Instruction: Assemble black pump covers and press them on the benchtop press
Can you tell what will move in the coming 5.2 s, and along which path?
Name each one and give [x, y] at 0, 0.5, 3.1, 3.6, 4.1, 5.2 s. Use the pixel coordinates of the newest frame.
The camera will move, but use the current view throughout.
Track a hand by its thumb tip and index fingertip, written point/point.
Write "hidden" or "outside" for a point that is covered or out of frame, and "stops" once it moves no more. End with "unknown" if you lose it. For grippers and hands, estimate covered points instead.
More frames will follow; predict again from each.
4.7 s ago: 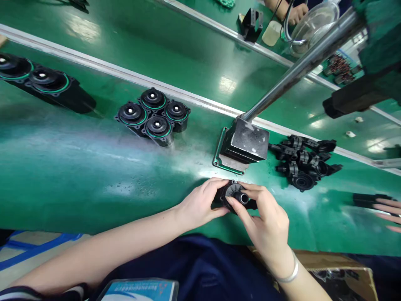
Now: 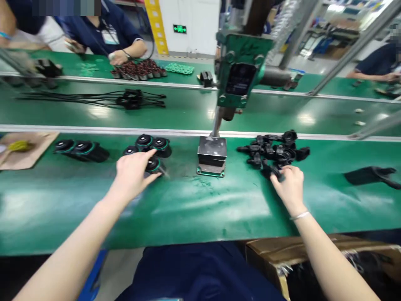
black pump body with green seal: [154, 166] [208, 191] [215, 139] [216, 141] [220, 195] [344, 169]
black pump cover: [277, 173] [238, 197] [221, 126] [222, 131] [227, 194] [357, 167]
black pump body with green seal: [162, 147] [162, 147] [162, 147] [162, 147] [162, 147] [172, 170]
left hand: [161, 170]/[155, 151] [212, 203]/[208, 175] [226, 149]/[222, 126] [227, 150]/[222, 126] [233, 204]/[235, 180] [180, 175]/[177, 155]
right hand: [273, 175]/[281, 175] [238, 203]/[243, 192] unknown

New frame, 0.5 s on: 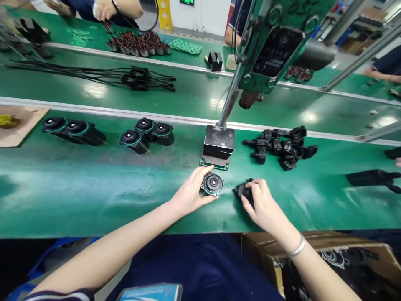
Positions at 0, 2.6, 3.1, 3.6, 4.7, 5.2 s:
black pump body with green seal: [212, 184] [230, 128] [232, 131] [231, 191] [350, 170] [397, 192]
black pump cover: [244, 192] [241, 113] [243, 119] [242, 192] [366, 170] outside
black pump body with green seal: [164, 134] [164, 134] [164, 134] [164, 134] [175, 159] [209, 176]
left hand: [216, 196]/[214, 167] [236, 141]/[235, 115] [238, 142]/[235, 115] [238, 199]/[243, 175] [183, 166]/[181, 144] [214, 188]/[210, 160]

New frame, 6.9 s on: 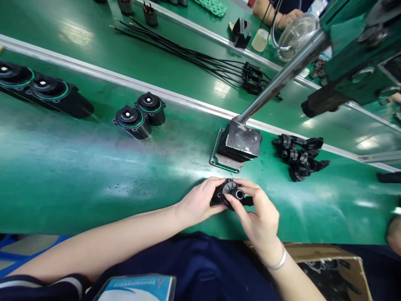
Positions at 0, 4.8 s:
black pump body with green seal: [221, 194] [347, 203]
black pump cover: [234, 195] [368, 205]
left hand: [226, 206]/[228, 181] [173, 141]/[115, 97]
right hand: [231, 199]/[239, 192] [357, 204]/[365, 199]

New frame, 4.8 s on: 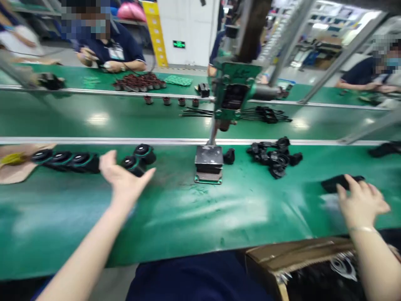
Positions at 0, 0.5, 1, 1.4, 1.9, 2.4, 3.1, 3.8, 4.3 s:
black pump body with green seal: [333, 185] [337, 175] [336, 178] [331, 178] hidden hidden hidden hidden hidden
black pump cover: [353, 181] [356, 172] [347, 175] [343, 174] hidden hidden hidden hidden hidden
black pump body with green seal: [132, 166] [157, 186] [195, 194] [196, 194] [195, 193] [198, 197] [202, 203] [196, 205] [196, 205]
black pump cover: [229, 156] [229, 156] [229, 156] [229, 156] [229, 156] [230, 184] [215, 191] [194, 197] [195, 197]
left hand: [159, 170]/[118, 153] [172, 188]/[156, 170] [201, 207]/[193, 182] [200, 205]/[192, 181] [199, 201]/[192, 180] [201, 209]/[196, 185] [207, 215]/[200, 191] stops
right hand: [342, 184]/[350, 177] [342, 180]/[352, 169] [332, 176]/[351, 171] [290, 174]/[297, 170] [251, 166]/[251, 155] [237, 189]/[240, 183] [218, 195]/[228, 191] [199, 205]/[207, 196] [200, 206]/[209, 196]

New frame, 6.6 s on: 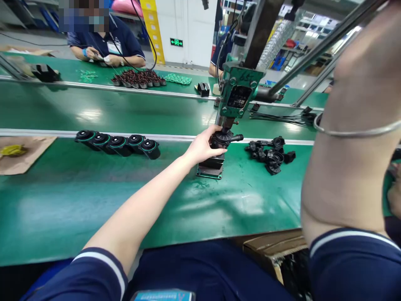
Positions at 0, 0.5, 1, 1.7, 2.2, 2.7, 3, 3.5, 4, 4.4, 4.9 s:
black pump body with green seal: [217, 144] [217, 151] [217, 172] [222, 195] [221, 196] [291, 185] [329, 176] [329, 176] [329, 176] [329, 176] hidden
black pump cover: [226, 136] [224, 139] [225, 169] [227, 193] [226, 194] [306, 182] [342, 173] [342, 173] [342, 173] hidden hidden
black pump body with green seal: [150, 149] [150, 149] [150, 149] [150, 149] [150, 149] [150, 149] [146, 151] [179, 189] [206, 197] [203, 200] [201, 201]
black pump cover: hidden hidden hidden hidden hidden hidden hidden [265, 171] [230, 199] [214, 191] [205, 192]
left hand: [225, 152]/[222, 132] [208, 161]/[204, 144] [227, 180]/[222, 156] [228, 204]/[224, 190] [227, 204]/[224, 189] [195, 181]/[190, 158] [159, 152]/[155, 139] [185, 197]/[184, 178] [208, 208]/[199, 181] [208, 207]/[202, 186] [207, 207]/[202, 186]

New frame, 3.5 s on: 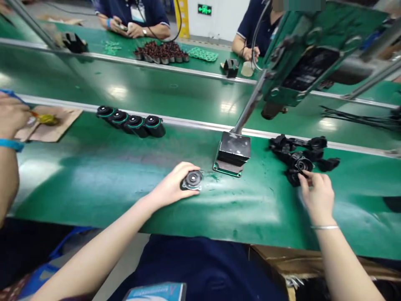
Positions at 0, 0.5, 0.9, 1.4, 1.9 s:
black pump body with green seal: [192, 180] [220, 193] [217, 195] stops
black pump cover: [296, 176] [247, 201] [233, 192] [222, 191] [222, 191]
left hand: [198, 191]/[199, 170] [223, 208]/[216, 176] [222, 207]/[218, 182] stops
right hand: [298, 176]/[303, 173] [250, 205]/[251, 197] [236, 196]/[242, 190] [223, 198]/[226, 187] [223, 199]/[226, 188]

